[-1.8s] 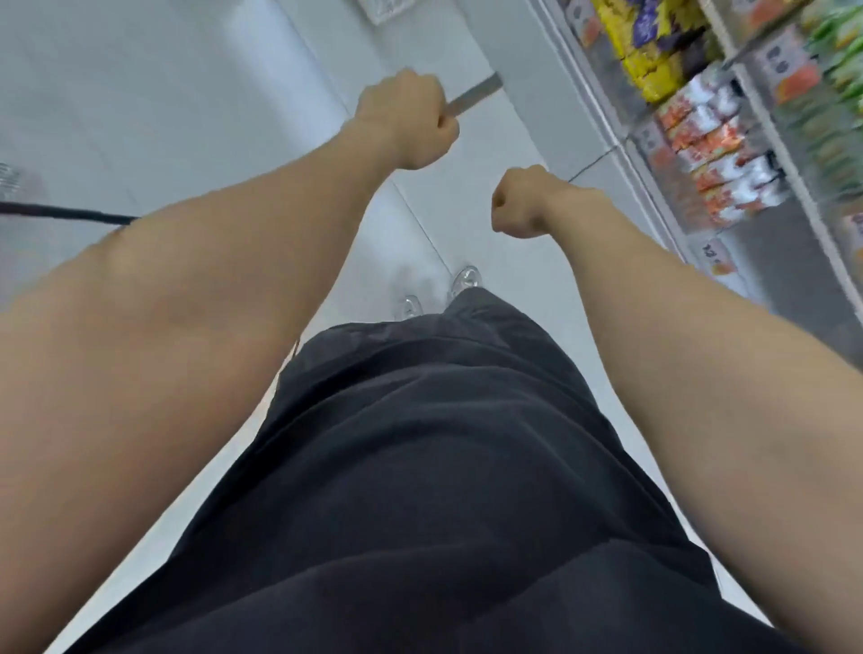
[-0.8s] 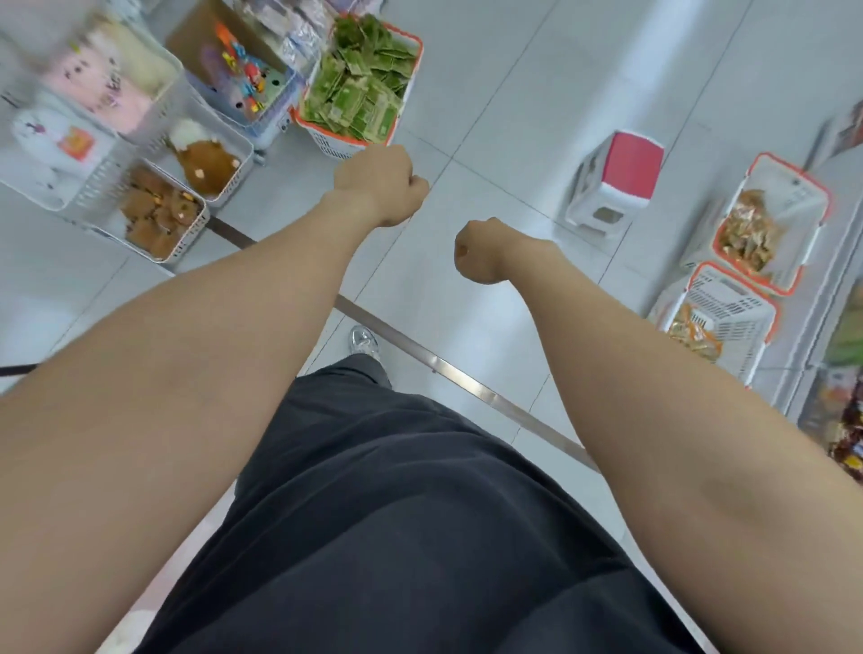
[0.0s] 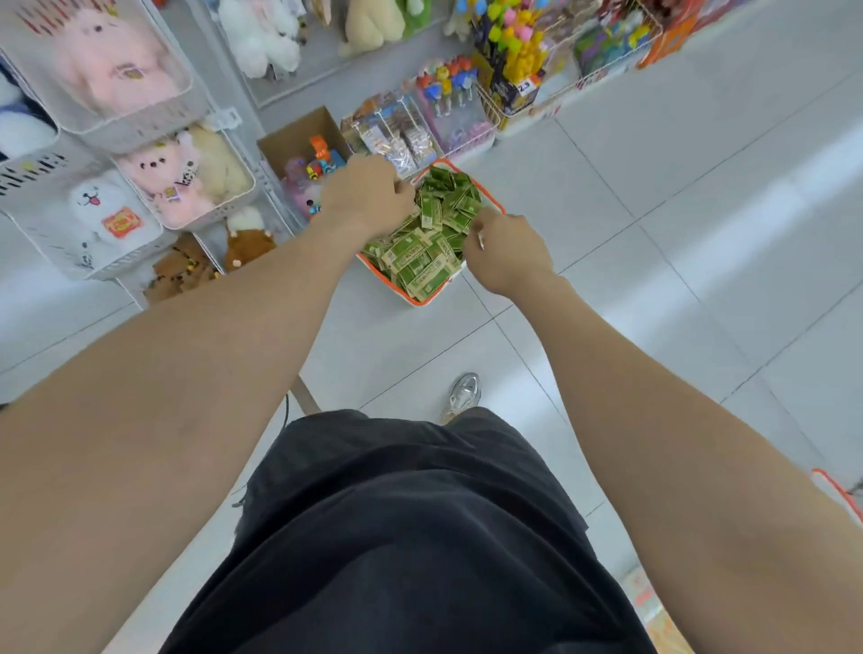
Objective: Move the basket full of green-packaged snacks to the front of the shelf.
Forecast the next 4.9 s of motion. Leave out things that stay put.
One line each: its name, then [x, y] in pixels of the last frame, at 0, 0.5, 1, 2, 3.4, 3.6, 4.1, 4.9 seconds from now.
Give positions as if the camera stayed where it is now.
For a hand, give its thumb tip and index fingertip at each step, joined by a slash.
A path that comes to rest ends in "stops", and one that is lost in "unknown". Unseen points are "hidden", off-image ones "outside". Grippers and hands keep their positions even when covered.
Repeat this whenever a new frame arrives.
white basket with orange handles, full of green snacks: [429, 235] [429, 235] [429, 235] [425, 238] [448, 208] [465, 230] [471, 353] outside
left hand: [396, 186]/[379, 207] [368, 68]/[362, 93] [328, 117]/[328, 142] [388, 230]/[353, 246] [414, 146]/[364, 125] [437, 153]/[386, 121] [478, 261]/[438, 197] outside
right hand: [475, 234]/[480, 238] [470, 115]/[475, 123] [437, 152]/[441, 160] [449, 193]/[469, 172] [503, 185]/[555, 178] [526, 218]/[583, 219] [539, 383]/[615, 423] outside

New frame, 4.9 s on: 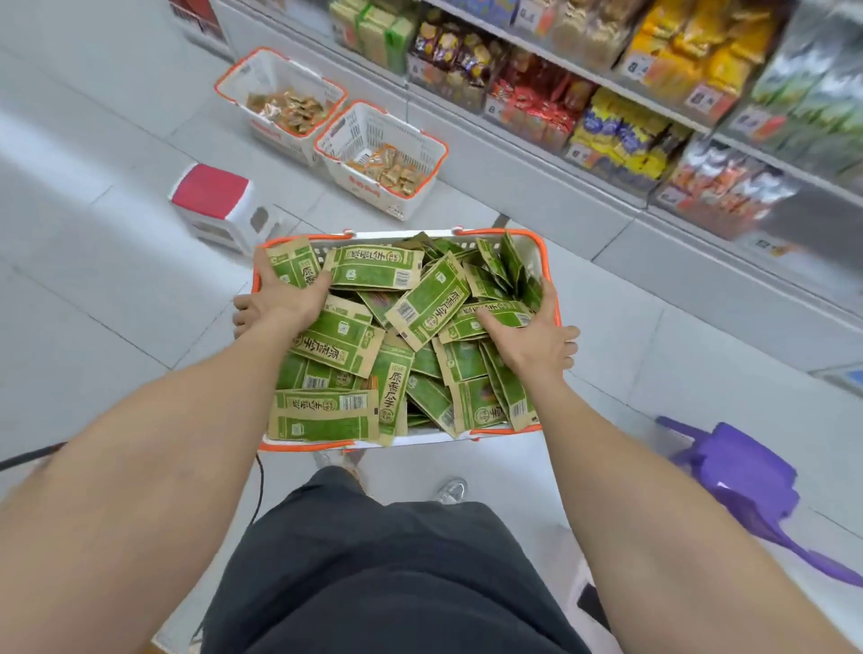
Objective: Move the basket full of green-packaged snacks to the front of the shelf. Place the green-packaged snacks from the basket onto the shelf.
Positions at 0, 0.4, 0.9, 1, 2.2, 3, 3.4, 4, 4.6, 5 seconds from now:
white basket with orange handles, full of green snacks: [405, 337] [581, 345] [723, 299] [754, 294] [698, 325] [693, 336] stops
left hand: [330, 269]/[255, 248] [556, 261]/[492, 223] [741, 213]/[680, 174] [773, 208]/[716, 169] [705, 280]/[680, 259] [735, 271]/[715, 270] outside/[859, 213] outside [855, 232]/[838, 231] [772, 295]/[759, 292]
right hand: [477, 307]/[545, 279] [680, 339]/[753, 340] [835, 309]/outside [857, 304]/outside [751, 332]/[779, 341] [776, 305]/[783, 305] outside outside [861, 272]/[842, 267] [782, 320]/[771, 321]

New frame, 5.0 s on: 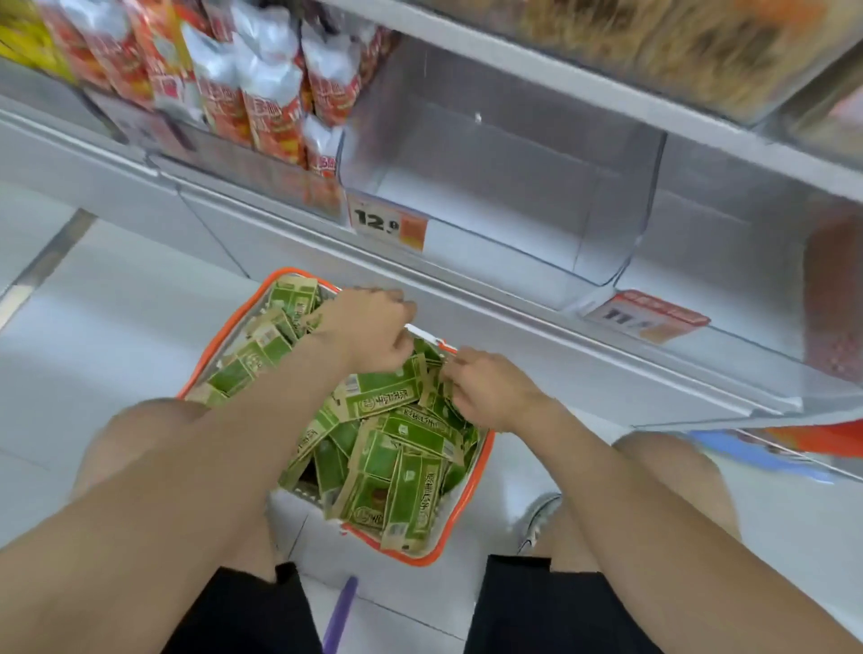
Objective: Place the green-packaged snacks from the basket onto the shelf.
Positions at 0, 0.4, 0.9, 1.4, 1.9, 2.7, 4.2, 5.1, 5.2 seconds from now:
white basket with orange handles, full of green snacks: [353, 411] [353, 411] [364, 408] [376, 395] [437, 410] [407, 390] stops
green sunflower seed packet: [378, 391] [378, 391] [378, 391] [378, 391] [378, 391] [463, 364] [449, 207] [459, 103] [455, 82]
left hand: [407, 336]/[400, 327] [433, 366]/[429, 359] [421, 428]/[415, 416] [440, 430]/[461, 400] [436, 423]/[473, 400] [457, 370]/[448, 376] [429, 225]/[421, 148] [441, 194]/[408, 216] [450, 222]/[405, 231]
right hand: [458, 386]/[450, 387] [494, 419]/[501, 430] [488, 498]/[475, 496] [520, 482]/[502, 460] [560, 489]/[557, 463] [469, 406]/[475, 387] [469, 219]/[467, 268] [462, 96]/[473, 102] [464, 86]/[477, 79]

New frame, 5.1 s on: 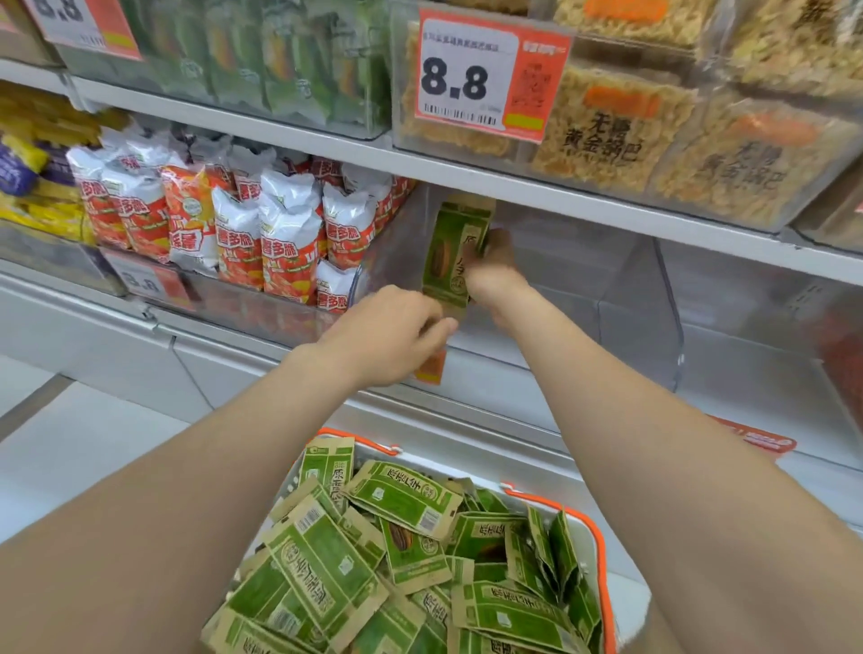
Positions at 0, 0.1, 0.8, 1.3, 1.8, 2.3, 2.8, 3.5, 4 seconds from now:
green sunflower seed packet: [456, 252] [450, 236] [442, 224] stops
green sunflower seed packet: [403, 498] [403, 498] [403, 498] [403, 498] [403, 498] [403, 498] [373, 489] [406, 412] [424, 319]
left hand: [458, 321]/[423, 347] [471, 348]/[419, 363] [460, 389]/[434, 358] [448, 385]/[431, 352] [400, 366]/[387, 356] [369, 441]/[368, 434] [336, 409]/[363, 417] [412, 367]/[367, 358] [405, 275]/[390, 331]
right hand: [463, 241]/[473, 247] [464, 235]/[474, 230] [466, 239]/[475, 226] [448, 270]/[440, 216] [446, 320]/[442, 338] [414, 498]/[423, 476] [380, 534]/[385, 454] [385, 404]/[406, 412] [422, 313]/[415, 314]

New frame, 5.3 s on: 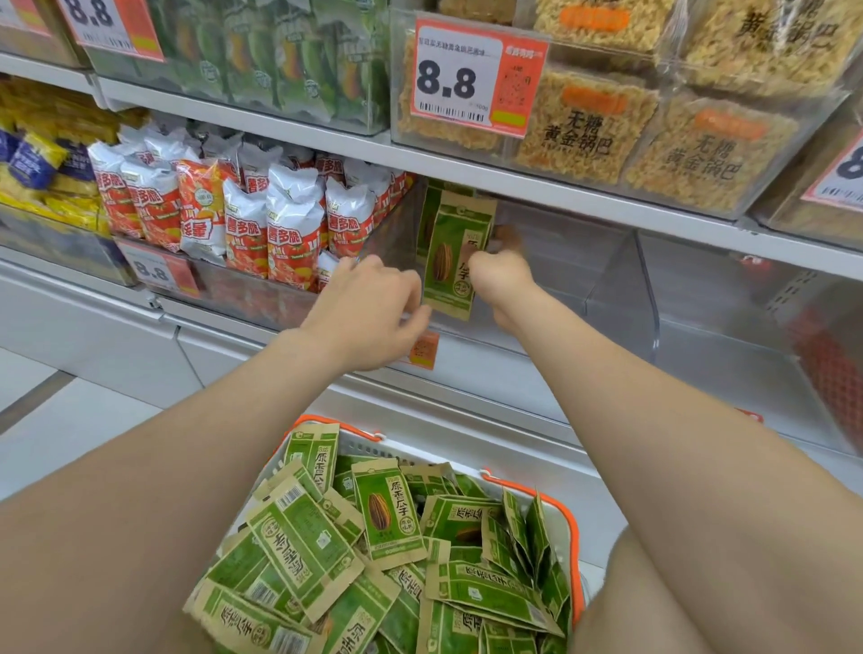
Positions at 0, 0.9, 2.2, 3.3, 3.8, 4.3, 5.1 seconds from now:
green sunflower seed packet: [456, 253] [440, 223] stops
green sunflower seed packet: [387, 512] [387, 512] [387, 512] [373, 521] [363, 446] [401, 360] [411, 314]
left hand: [428, 303]/[410, 311] [434, 307]/[403, 325] [376, 371]/[350, 384] [334, 386]/[351, 396] [334, 385]/[309, 382] [345, 317]/[358, 328] [385, 250]/[405, 266]
right hand: [465, 248]/[479, 243] [439, 263]/[435, 235] [417, 321]/[404, 335] [348, 503]/[349, 505] [324, 454]/[355, 385] [341, 339]/[399, 324] [428, 271]/[420, 296]

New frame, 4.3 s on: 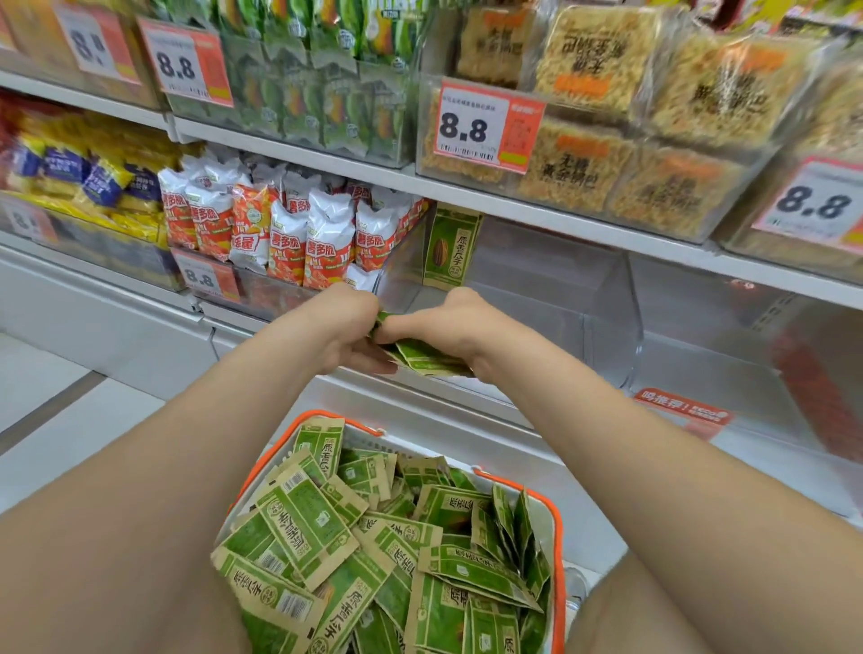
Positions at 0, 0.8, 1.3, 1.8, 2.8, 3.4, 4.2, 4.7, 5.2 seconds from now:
green sunflower seed packet: [421, 353] [427, 317] [425, 322] [442, 304] [447, 253] stops
green sunflower seed packet: [480, 573] [480, 573] [480, 573] [480, 573] [480, 573] [480, 573] [480, 573] [476, 571] [446, 525]
left hand: [372, 319]/[382, 329] [407, 263]/[424, 277] [424, 243]/[412, 272] [473, 317]/[430, 255] [437, 322]/[403, 328] [429, 322]/[403, 328] [392, 433]/[377, 420] [394, 441]/[418, 448] [392, 427]/[403, 433]
right hand: [372, 334]/[418, 325] [444, 282]/[435, 303] [439, 265]/[431, 281] [462, 270]/[450, 295] [457, 260]/[472, 252] [466, 292]/[452, 263] [433, 369]/[418, 384] [437, 585]/[457, 534] [454, 483]/[462, 487]

